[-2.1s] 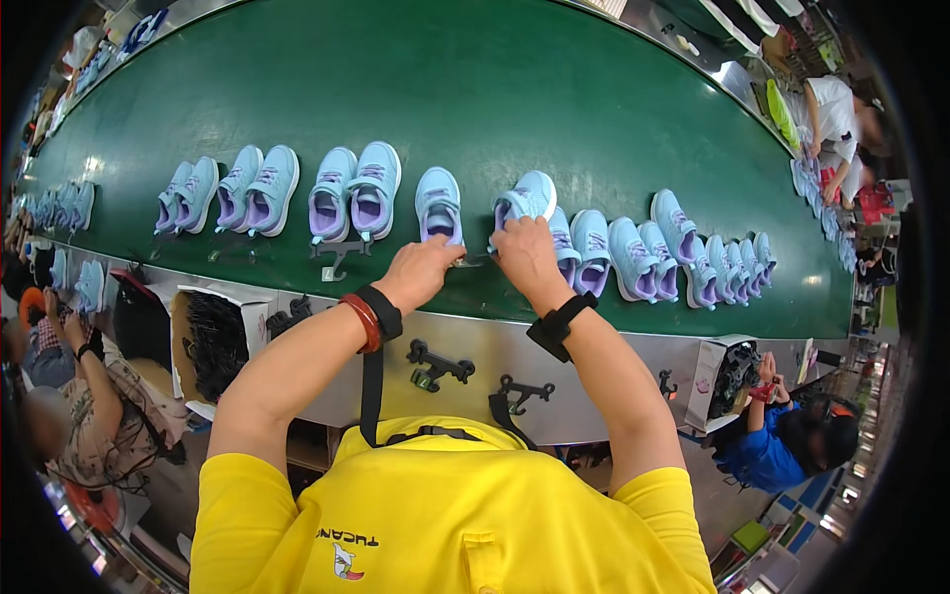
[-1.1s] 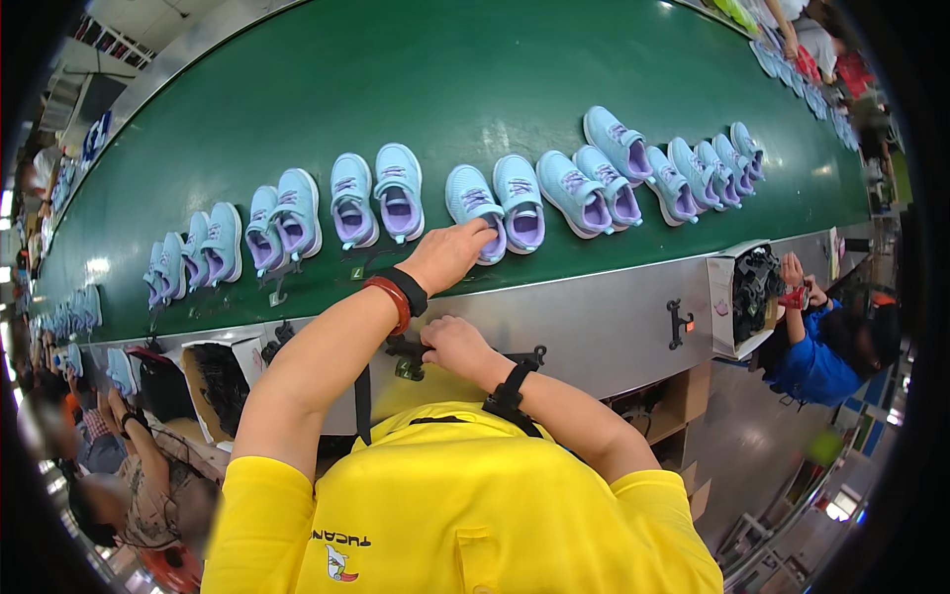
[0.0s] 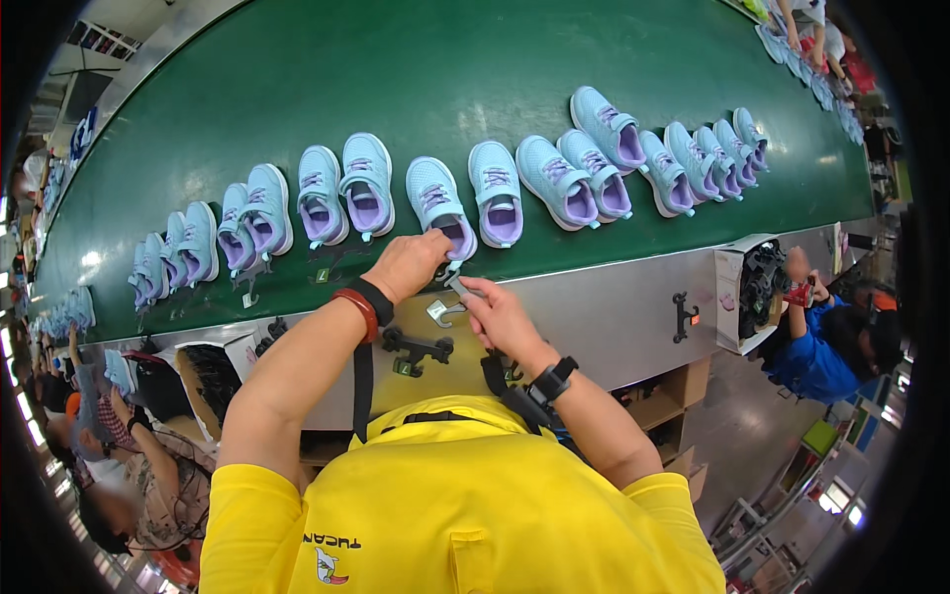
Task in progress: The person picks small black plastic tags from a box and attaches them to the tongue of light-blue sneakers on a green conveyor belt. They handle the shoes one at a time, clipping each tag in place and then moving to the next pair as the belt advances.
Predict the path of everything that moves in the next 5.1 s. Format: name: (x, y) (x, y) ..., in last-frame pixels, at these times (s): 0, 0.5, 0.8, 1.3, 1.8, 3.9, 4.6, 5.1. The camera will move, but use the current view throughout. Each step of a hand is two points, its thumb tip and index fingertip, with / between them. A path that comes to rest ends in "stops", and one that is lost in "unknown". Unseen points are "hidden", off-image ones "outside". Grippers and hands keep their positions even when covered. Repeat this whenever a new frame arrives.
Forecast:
light-blue sneaker: (439, 205) (432, 193) (434, 196) (435, 196) (418, 181) (422, 189) stops
light-blue sneaker: (496, 193) (495, 190) (497, 190) (502, 184) (474, 173) stops
black plastic hanger tag: (451, 293) (437, 272) (457, 260) (475, 251) (457, 248) (422, 258) stops
black plastic hanger tag: (417, 349) (417, 349) (417, 349) (417, 349) (417, 349) (636, 255) (626, 266) (597, 248)
left hand: (443, 258)/(446, 250) (424, 270)/(454, 246) (430, 262)/(453, 246) (435, 260)/(451, 247) (417, 259)/(452, 230) (561, 232)/(559, 227) (557, 233)/(555, 229) (547, 253)/(565, 230)
right hand: (466, 299)/(460, 281) (505, 249)/(498, 228) (510, 251)/(509, 239) (506, 250)/(509, 241) (500, 227)/(490, 211) (593, 271)/(587, 248) (586, 268)/(576, 253) (613, 221)/(606, 202)

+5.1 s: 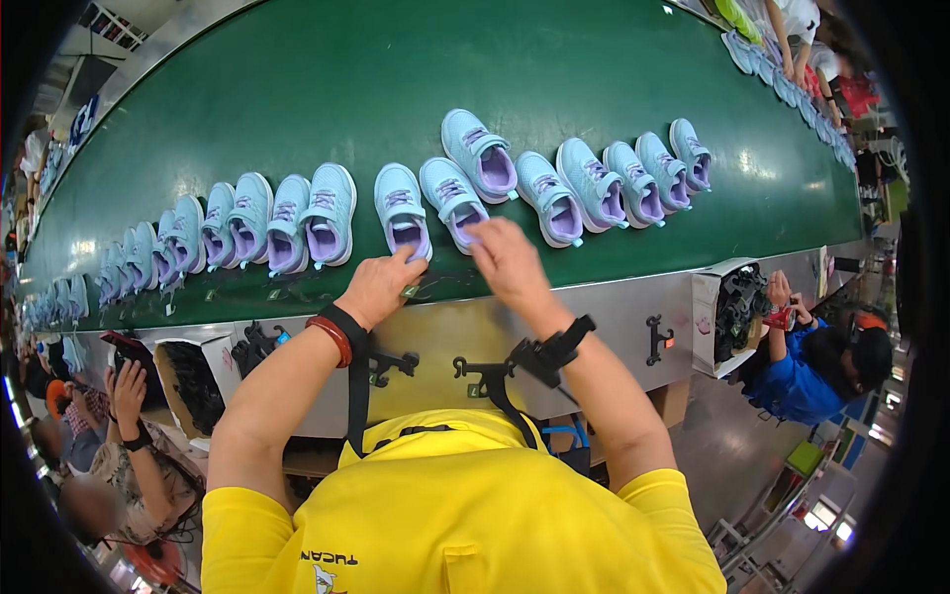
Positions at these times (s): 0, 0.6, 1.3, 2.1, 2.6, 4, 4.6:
light-blue sneaker: (453, 200) (459, 209) (440, 207) (431, 222) stops
light-blue sneaker: (478, 153) (478, 153) (478, 153) (480, 152) (470, 184) (474, 194) (472, 197)
black plastic hanger tag: (411, 285) (435, 267) (415, 285) hidden hidden hidden (391, 291)
black plastic hanger tag: (481, 370) (481, 370) (481, 370) (493, 318) (500, 259) (485, 260) (507, 254)
left hand: (411, 283)/(430, 261) (400, 278)/(416, 266) (378, 296)/(414, 266) (493, 201)/(508, 179) (480, 232)/(481, 233) (478, 261)/(490, 249) (484, 260)/(492, 252)
right hand: (475, 253)/(467, 233) (479, 268)/(476, 256) (462, 264)/(454, 249) (519, 329)/(515, 290) (523, 262)/(522, 271) (572, 248)/(564, 238) (543, 247)/(543, 242)

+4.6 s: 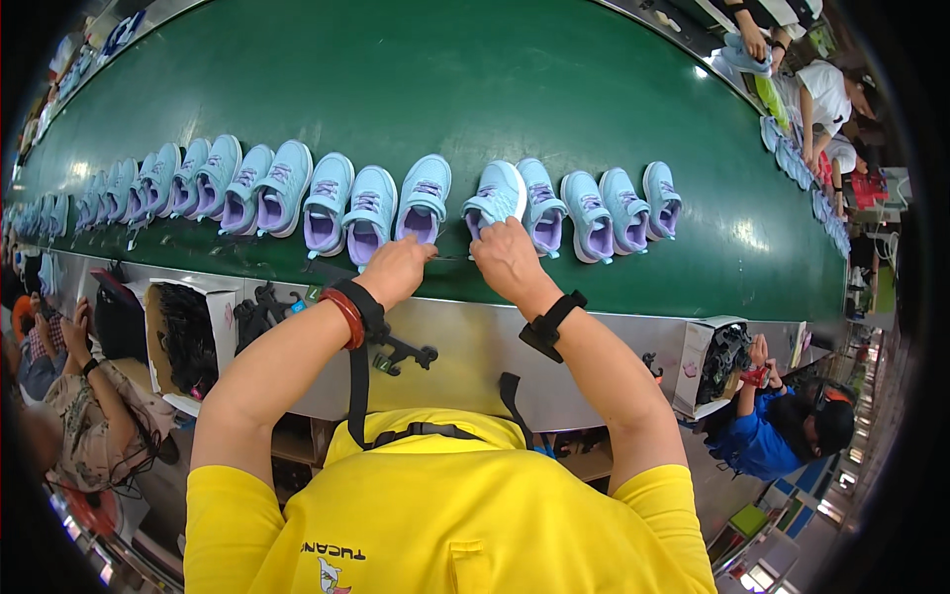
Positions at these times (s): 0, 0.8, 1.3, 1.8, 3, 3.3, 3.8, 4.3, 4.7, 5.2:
light-blue sneaker: (494, 200) (473, 209) stops
light-blue sneaker: (540, 205) (540, 205) (540, 205) (529, 205) (527, 212) (525, 215) (519, 214) (533, 216) (541, 214) (532, 224)
black plastic hanger tag: (444, 258) (451, 279) (451, 279) (451, 279) (451, 279) (451, 279) (451, 279) (451, 279) (451, 279) hidden
black plastic hanger tag: (402, 352) (413, 347) (502, 372) (553, 280) (532, 277) (540, 272) (539, 273) (541, 280) (550, 292) hidden
left hand: (419, 260)/(430, 255) (421, 258)/(450, 235) (511, 263)/(533, 241) (518, 255)/(521, 247) (518, 278)/(535, 263) (511, 271)/(525, 260) (509, 269)/(521, 262) (514, 275)/(536, 265) (532, 271)/(560, 253) (587, 265)/(608, 246)
right hand: (483, 259)/(483, 254) (432, 349)/(430, 341) (512, 371)/(517, 357) (552, 291)/(548, 271) (592, 263)/(584, 249) (583, 263)/(581, 245) (564, 278)/(571, 267) (569, 267)/(566, 258) (556, 363)/(561, 349) (561, 371)/(567, 359)

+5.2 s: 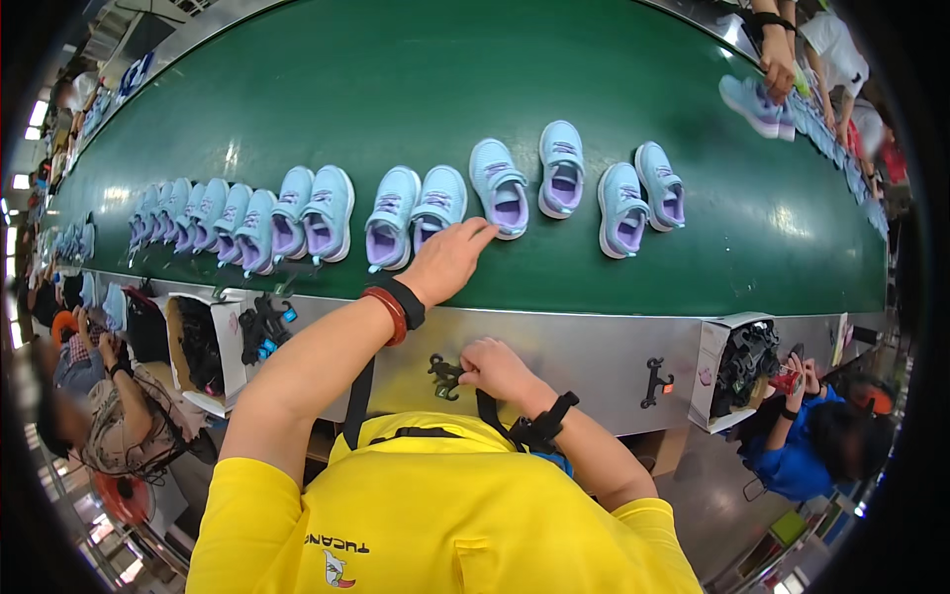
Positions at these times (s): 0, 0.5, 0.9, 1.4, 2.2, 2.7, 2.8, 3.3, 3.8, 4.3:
light-blue sneaker: (499, 187) (498, 185) (493, 187) (489, 190) (492, 191) (495, 191) (502, 197) (506, 209) (518, 204) (497, 193)
light-blue sneaker: (561, 168) (561, 168) (561, 168) (561, 168) (554, 183) (564, 183) (570, 188) (581, 217) (576, 199) (554, 203)
black plastic hanger tag: (447, 373) (525, 252) (523, 253) (504, 275) (524, 237) (525, 249) (510, 262) (533, 270) (538, 268) (524, 266)
black plastic hanger tag: hidden (519, 362) (519, 362) (519, 362) (519, 362) (519, 362) (519, 362) (519, 362) (519, 362) (573, 376)
left hand: (469, 254)/(491, 229) (484, 242)/(497, 224) (492, 240)/(492, 232) (491, 241)/(493, 231) (487, 245)/(503, 234) (499, 247)/(511, 242) (500, 254)/(514, 250) (493, 263)/(502, 260) (506, 267)/(524, 255) (542, 250)/(571, 239)
right hand: (465, 378)/(473, 365) (520, 266)/(516, 267) (515, 270)/(510, 272) (506, 276)/(505, 290) (554, 235)/(558, 221) (551, 236)/(554, 238) (549, 232)/(556, 228) (566, 275)/(572, 267) (569, 251)/(565, 241) (550, 369)/(548, 324)

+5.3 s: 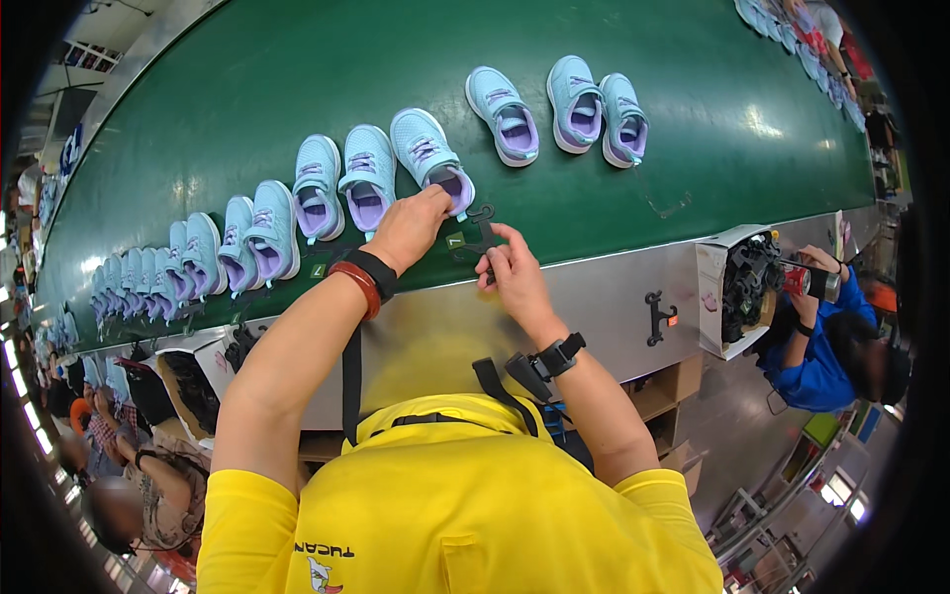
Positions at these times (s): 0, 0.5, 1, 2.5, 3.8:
light-blue sneaker: (430, 159) (441, 158) (433, 157) (444, 160) (476, 190)
light-blue sneaker: (502, 116) (502, 116) (502, 116) (490, 145) (526, 162)
black plastic hanger tag: (475, 235) (466, 256) (480, 230) (485, 231) hidden
left hand: (444, 216)/(445, 208) (445, 210)/(447, 204) (458, 229)/(467, 211) (444, 246)/(467, 209) (466, 331)/(461, 265)
right hand: (492, 251)/(488, 229) (477, 249)/(470, 243) (508, 190)/(504, 177) (511, 208)/(495, 185) (588, 315)/(596, 288)

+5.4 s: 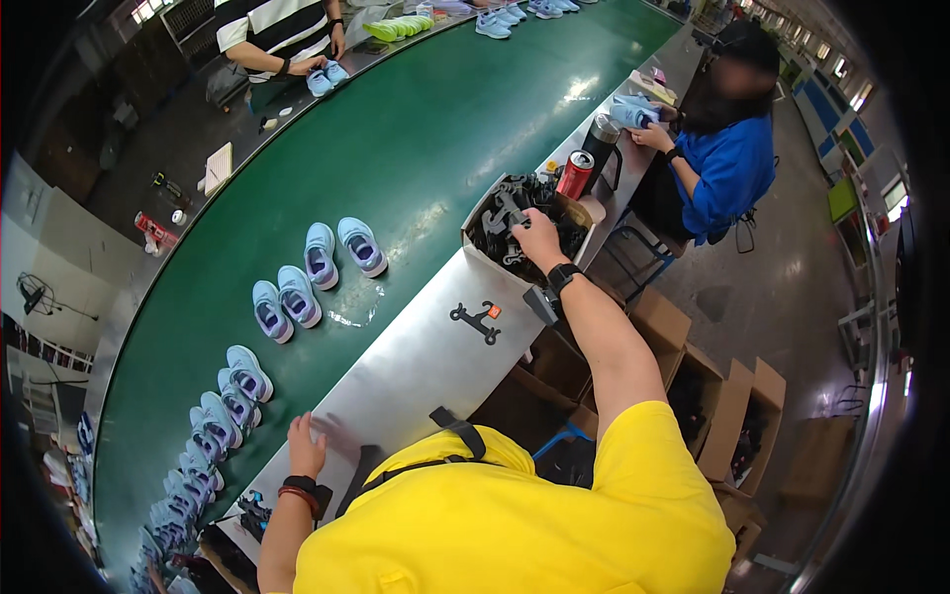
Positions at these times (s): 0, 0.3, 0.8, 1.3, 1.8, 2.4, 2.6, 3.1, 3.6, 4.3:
bundle of black plastic hanger tags: (506, 212) (474, 241) (378, 421) (373, 407) (319, 384) (333, 379) (338, 384) (376, 386) (355, 378) (376, 346)
left hand: (323, 439)/(308, 413) (346, 399)/(332, 359) (375, 439)/(374, 415) (390, 442)/(387, 400) (333, 384)/(352, 381) (340, 382)/(351, 380) (356, 394)/(355, 383) (392, 408)/(384, 382) (372, 390)/(362, 370) (392, 358)/(387, 354)
right hand: (515, 225)/(523, 216) (491, 263)/(490, 250) (392, 398)/(381, 396) (372, 392)/(365, 383) (343, 369)/(329, 335) (355, 386)/(354, 374) (361, 384)/(362, 384) (436, 335)/(433, 342) (551, 371)/(550, 376) (543, 333)/(539, 341)

